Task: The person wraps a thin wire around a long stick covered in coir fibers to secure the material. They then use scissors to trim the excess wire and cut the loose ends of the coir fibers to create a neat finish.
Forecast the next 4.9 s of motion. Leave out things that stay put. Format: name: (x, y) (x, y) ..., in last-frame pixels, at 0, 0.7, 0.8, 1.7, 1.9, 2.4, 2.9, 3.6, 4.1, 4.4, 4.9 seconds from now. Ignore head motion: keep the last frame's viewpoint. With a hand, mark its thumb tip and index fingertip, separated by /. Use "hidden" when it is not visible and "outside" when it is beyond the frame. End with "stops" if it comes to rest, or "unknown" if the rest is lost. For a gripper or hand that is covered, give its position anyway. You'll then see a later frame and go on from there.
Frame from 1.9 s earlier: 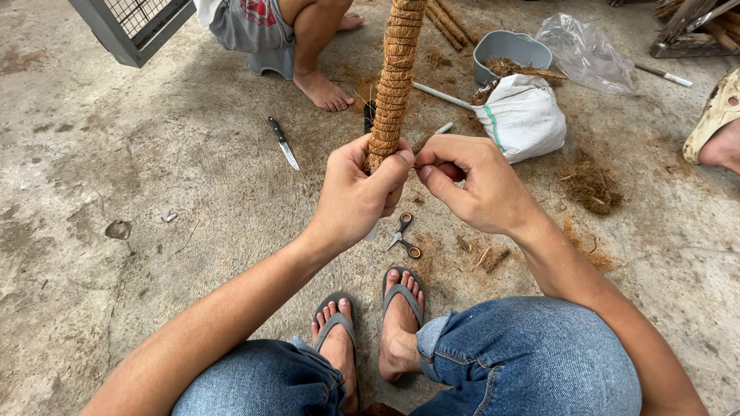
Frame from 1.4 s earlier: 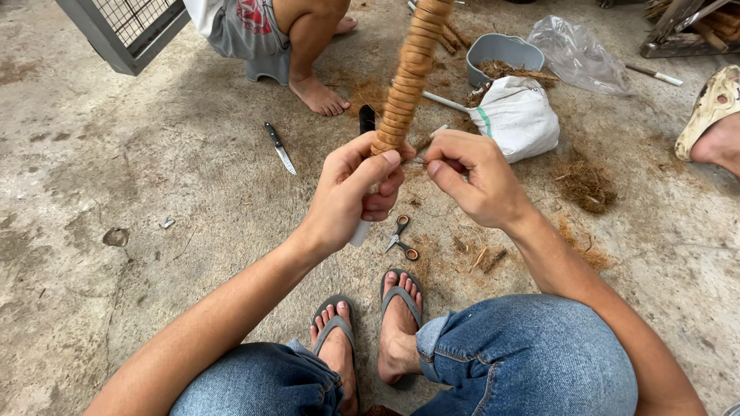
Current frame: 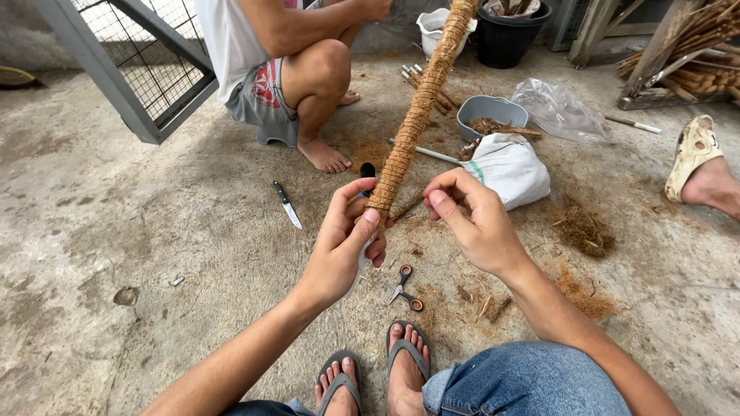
coir-wrapped pole with white pipe end: (413, 125) (415, 130) (418, 131) (397, 129) (396, 131) (400, 130) (408, 134) (411, 139) (411, 147) (402, 148) (398, 154)
thin dark wire: (412, 201) (403, 211) (401, 212) hidden hidden (394, 213) (400, 213) (409, 220) (423, 213) (404, 217) (404, 216)
left hand: (372, 215)/(374, 184) (382, 217)/(375, 181) (385, 218)/(377, 184) (375, 210)/(370, 182) (374, 209)/(367, 181) (383, 209)/(388, 189) (391, 214)/(391, 194) (390, 210)/(395, 204) (376, 199)/(382, 200) (372, 203)/(377, 203) (364, 195)/(370, 196)
right hand: (433, 197)/(428, 195) (411, 231)/(416, 206) (401, 237)/(413, 212) (451, 189)/(444, 180) (454, 193)/(451, 177) (396, 226)/(401, 212) (402, 225)/(405, 209) (418, 228)/(419, 227) (449, 222)/(446, 222) (428, 215)/(417, 225) (446, 213)/(431, 242)

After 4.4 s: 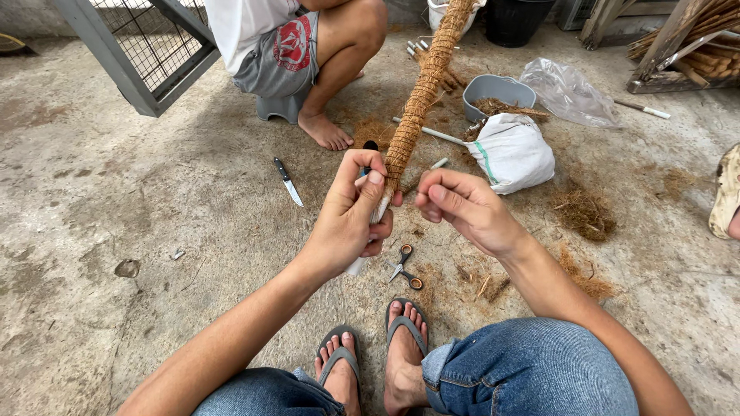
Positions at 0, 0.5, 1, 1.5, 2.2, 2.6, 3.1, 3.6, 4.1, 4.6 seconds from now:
coir-wrapped pole with white pipe end: (413, 116) (408, 122) (379, 123) (403, 123) (415, 119) (423, 113) (424, 111) (425, 111) (424, 112) (413, 114)
thin dark wire: (412, 191) (412, 190) (423, 176) (400, 203) (407, 193) (401, 180) (395, 179) (397, 181) (399, 179) (401, 176)
left hand: (379, 174)/(383, 174) (371, 166)/(377, 166) (351, 164)/(356, 158) (365, 172)/(370, 170) (370, 174)/(375, 173) (385, 175)/(385, 169) (391, 179)/(390, 164) (387, 180)/(390, 163) (391, 186)/(395, 173) (388, 180)/(391, 170)
right hand: (437, 189)/(425, 200) (457, 187)/(438, 218) (501, 161)/(495, 196) (410, 217)/(407, 217) (427, 203)/(427, 181) (413, 183)/(409, 168) (402, 182)/(399, 173) (408, 183)/(405, 177) (413, 180)/(403, 174) (415, 180)/(412, 161)

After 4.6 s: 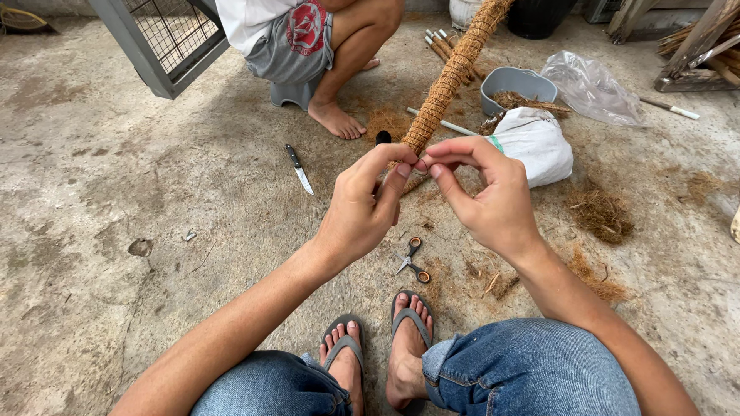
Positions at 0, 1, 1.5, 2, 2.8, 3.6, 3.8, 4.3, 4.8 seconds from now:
coir-wrapped pole with white pipe end: (437, 102) (444, 105) (431, 110) (413, 109) (448, 125) (428, 103) (432, 104) (428, 102) (463, 100)
thin dark wire: (421, 165) (420, 167) (425, 164) (421, 161) (469, 179) (445, 173) (429, 169) (427, 177) (430, 182)
left hand: (407, 168)/(411, 159) (412, 170)/(413, 163) (408, 168)/(412, 160) (392, 159)/(397, 151) (415, 188)/(408, 161) (398, 163)/(416, 162) (396, 164)/(405, 159) (389, 164)/(398, 175) (415, 176)/(401, 164)
right hand: (435, 170)/(433, 150) (430, 169)/(444, 147) (441, 170)/(450, 146) (442, 173)/(436, 156) (519, 177)/(512, 189) (493, 178)/(494, 172) (440, 180)/(439, 162) (441, 182)/(466, 201) (430, 198)/(461, 213)

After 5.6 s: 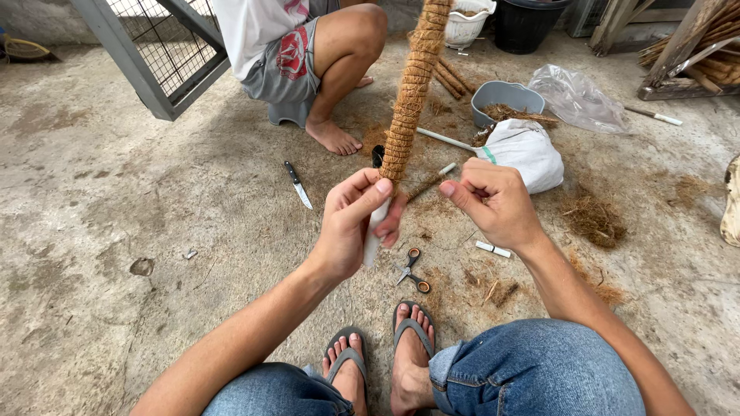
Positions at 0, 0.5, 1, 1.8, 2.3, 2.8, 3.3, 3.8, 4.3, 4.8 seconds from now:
coir-wrapped pole with white pipe end: (406, 116) (378, 125) (444, 118) (486, 201) (510, 163) (460, 134) (399, 177) (387, 193) (367, 256) (367, 258)
thin dark wire: (422, 183) (413, 182) (415, 197) hidden hidden hidden hidden hidden hidden (376, 270)
left hand: (385, 179)/(396, 189) (365, 172)/(380, 179) (395, 188)/(384, 179) (407, 220)/(404, 246) (413, 208)/(420, 226) (411, 184)/(420, 171) (387, 206)/(381, 199) (376, 223)/(376, 217) (368, 267)/(367, 266) (369, 269)/(368, 270)
right hand: (444, 187)/(474, 209) (438, 189)/(472, 206) (430, 208)/(464, 226) (479, 144)/(476, 116) (422, 202)/(418, 175) (429, 194)/(423, 189) (396, 208)/(388, 217) (388, 222)/(383, 233) (371, 279)/(377, 288) (381, 274)/(385, 276)

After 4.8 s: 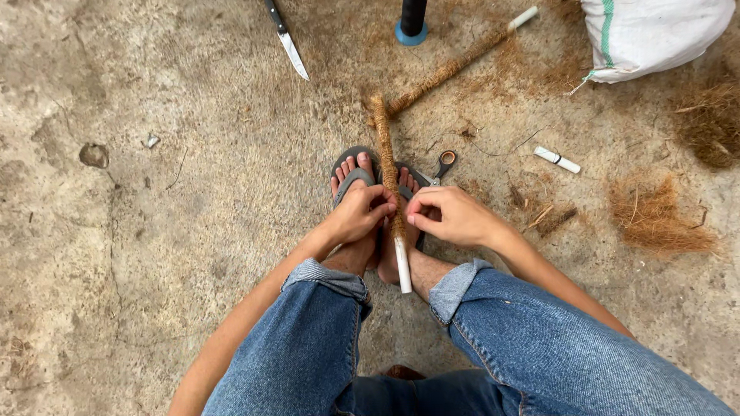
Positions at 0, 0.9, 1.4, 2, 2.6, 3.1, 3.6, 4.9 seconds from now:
coir-wrapped pole with white pipe end: (391, 188) (386, 179) (381, 181) stops
thin dark wire: (402, 210) (400, 202) (394, 213) (394, 214) (388, 214) (385, 213) (384, 207) (383, 206)
right hand: (411, 222)/(415, 221) (409, 204)/(405, 200) (397, 222)/(394, 219) (398, 219)/(396, 218) (401, 213)/(396, 200) (392, 217)/(388, 203) (398, 212)/(392, 198) (390, 211)/(390, 196)

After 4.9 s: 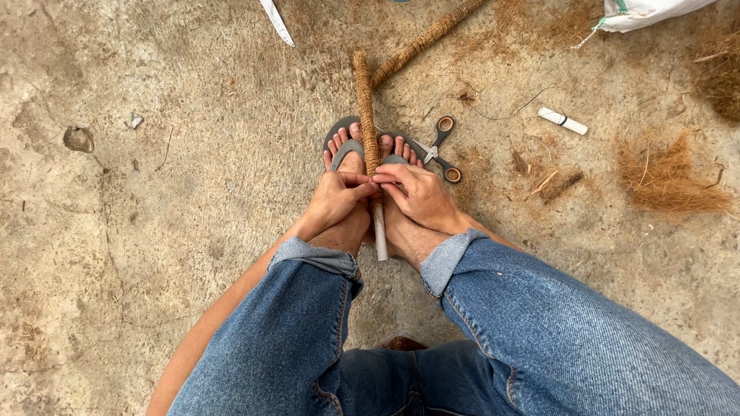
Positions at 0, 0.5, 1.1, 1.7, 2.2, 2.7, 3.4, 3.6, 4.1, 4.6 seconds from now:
coir-wrapped pole with white pipe end: (371, 150) (371, 151) (371, 153) (371, 155) (381, 150) (379, 59) outside outside hidden outside
thin dark wire: (375, 180) (376, 181) (381, 189) (396, 186) (403, 189) (420, 178) (483, 138) (534, 107) (530, 109) (529, 91)
left hand: (375, 188)/(377, 186) (373, 187)/(376, 186) (375, 191)/(374, 188) (371, 180)/(363, 179) (388, 161)/(369, 154) (377, 100)/(389, 102) (523, 83)/outside (550, 52)/outside (560, 109)/outside (509, 65)/(515, 65)
right hand: (382, 185)/(381, 169) (382, 187)/(382, 175) (387, 191)/(385, 184) (419, 185)/(417, 181) (428, 195)/(425, 194) (476, 192)/(482, 193) (534, 133)/(540, 86) (543, 125)/(550, 105) (523, 127)/(527, 107) (544, 107)/(549, 90)

